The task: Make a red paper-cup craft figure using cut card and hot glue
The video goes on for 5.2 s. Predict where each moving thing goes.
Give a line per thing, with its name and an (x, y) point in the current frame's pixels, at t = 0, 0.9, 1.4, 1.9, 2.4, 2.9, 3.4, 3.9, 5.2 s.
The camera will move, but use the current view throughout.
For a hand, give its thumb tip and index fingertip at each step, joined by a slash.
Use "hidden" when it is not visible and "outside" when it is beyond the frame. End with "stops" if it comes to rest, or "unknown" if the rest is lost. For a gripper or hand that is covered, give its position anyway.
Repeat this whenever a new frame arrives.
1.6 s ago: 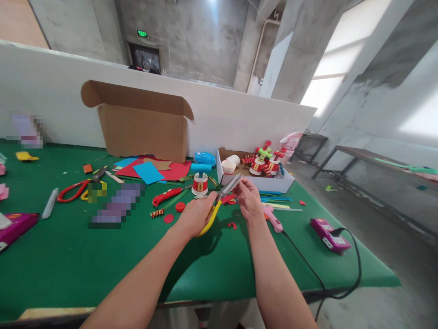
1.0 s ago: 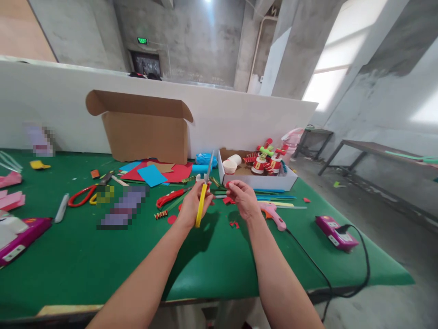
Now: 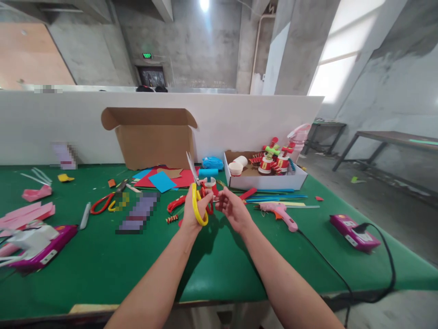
large scissors with yellow and red handles: (196, 189) (204, 190) (223, 203) (224, 203) (225, 203) (225, 204) (225, 204) (225, 204) (219, 194)
small red card circle: (216, 194) (224, 190) (243, 183) (243, 184) (243, 185) (242, 186) (243, 187) (243, 187) hidden
left hand: (215, 191)/(206, 182) (218, 194)/(212, 183) (219, 210)/(224, 200) (218, 211)/(225, 202) (218, 210)/(225, 202) (218, 211)/(224, 202) (218, 211)/(224, 204) (218, 211)/(224, 203) (219, 202)/(219, 189)
right hand: (223, 188)/(219, 195) (225, 189)/(228, 189) (241, 183)/(243, 184) (240, 185)/(242, 185) (240, 186)/(242, 186) (240, 186)/(242, 187) (241, 187)/(242, 187) (241, 187)/(242, 187) (219, 205)/(220, 206)

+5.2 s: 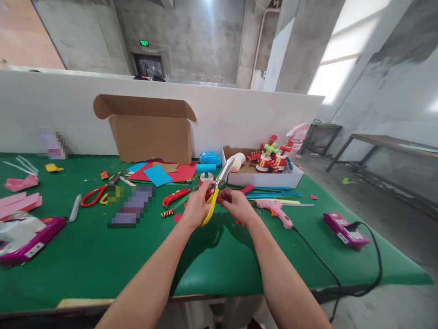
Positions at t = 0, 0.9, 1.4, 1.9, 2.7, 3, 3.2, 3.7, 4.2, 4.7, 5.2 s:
large scissors with yellow and red handles: (216, 190) (197, 184) (213, 186) (209, 184) (217, 196) (215, 198) stops
small red card circle: hidden (215, 189) (216, 193) (216, 193) (238, 182) (238, 186) stops
left hand: (216, 198)/(216, 185) (216, 188)/(207, 178) (218, 194)/(213, 180) (217, 193)/(211, 181) (210, 204)/(217, 191) (208, 203)/(215, 193) (208, 205)/(216, 193) (207, 204)/(217, 193) (210, 205)/(219, 194) stops
right hand: (217, 200)/(217, 202) (216, 190)/(218, 190) (216, 197)/(218, 198) (215, 196)/(217, 197) (236, 183)/(237, 183) (236, 186)/(235, 186) stops

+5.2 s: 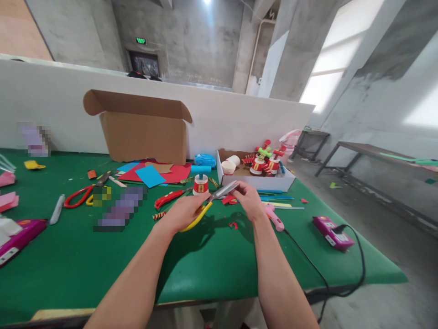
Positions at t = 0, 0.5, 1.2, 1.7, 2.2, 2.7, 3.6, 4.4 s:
large scissors with yellow and red handles: (209, 201) (209, 201) (198, 208) (186, 235) (182, 232) stops
small red card circle: (232, 191) (232, 191) (239, 182) (233, 185) (211, 190) (212, 213) (206, 218) (206, 218)
small red card circle: hidden hidden (243, 182) (240, 183) (214, 173) (223, 185) (217, 193) (217, 193)
left hand: (206, 207)/(213, 200) (206, 207)/(213, 199) (193, 213)/(198, 203) (174, 244)/(186, 227) (213, 190)/(210, 193) (211, 213)/(210, 218) (199, 215)/(202, 218) (194, 216)/(203, 222)
right hand: (229, 190)/(227, 189) (229, 190)/(228, 188) (240, 181)/(242, 182) (232, 183)/(233, 185) (212, 190)/(214, 198) (220, 201)/(221, 207) (222, 216)/(220, 216) (219, 234)/(214, 223)

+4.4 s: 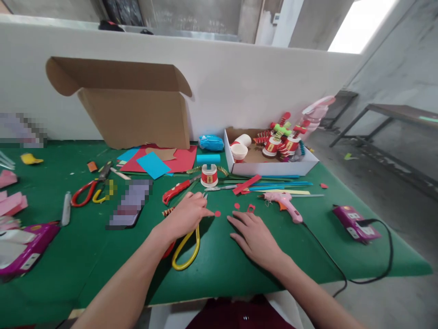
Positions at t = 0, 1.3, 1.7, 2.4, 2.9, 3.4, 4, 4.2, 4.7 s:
white pen: (220, 187) (220, 187) (222, 183) (235, 198) (239, 205) (242, 208) stops
left hand: (205, 212)/(215, 216) (212, 218)/(222, 220) (207, 212)/(217, 214) (196, 222)/(221, 216) (200, 222)/(221, 218) (202, 221)/(219, 219) (207, 221)/(218, 216) stops
right hand: (233, 231)/(227, 218) (239, 183)/(237, 185) (226, 184)/(223, 185) (239, 193)/(235, 196) (227, 198)/(225, 202) (221, 203)/(225, 205) (220, 204)/(223, 206) (222, 204)/(225, 205) (223, 203)/(227, 207)

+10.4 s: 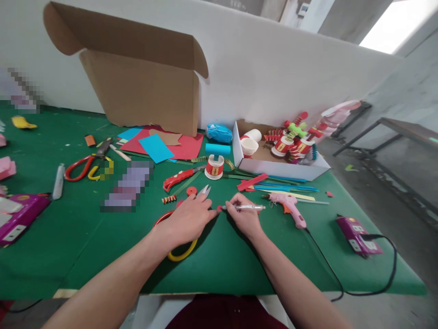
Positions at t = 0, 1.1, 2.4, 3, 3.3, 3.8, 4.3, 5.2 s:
white pen: (244, 207) (243, 208) (243, 208) (252, 205) (249, 205) (266, 197) (251, 203) (245, 211)
right hand: (228, 201)/(232, 208) (227, 202)/(232, 210) (227, 202)/(232, 209) (235, 195)/(239, 197) (232, 198)/(234, 199) (250, 187)/(252, 190) (232, 199)/(237, 204) (228, 205)/(233, 209)

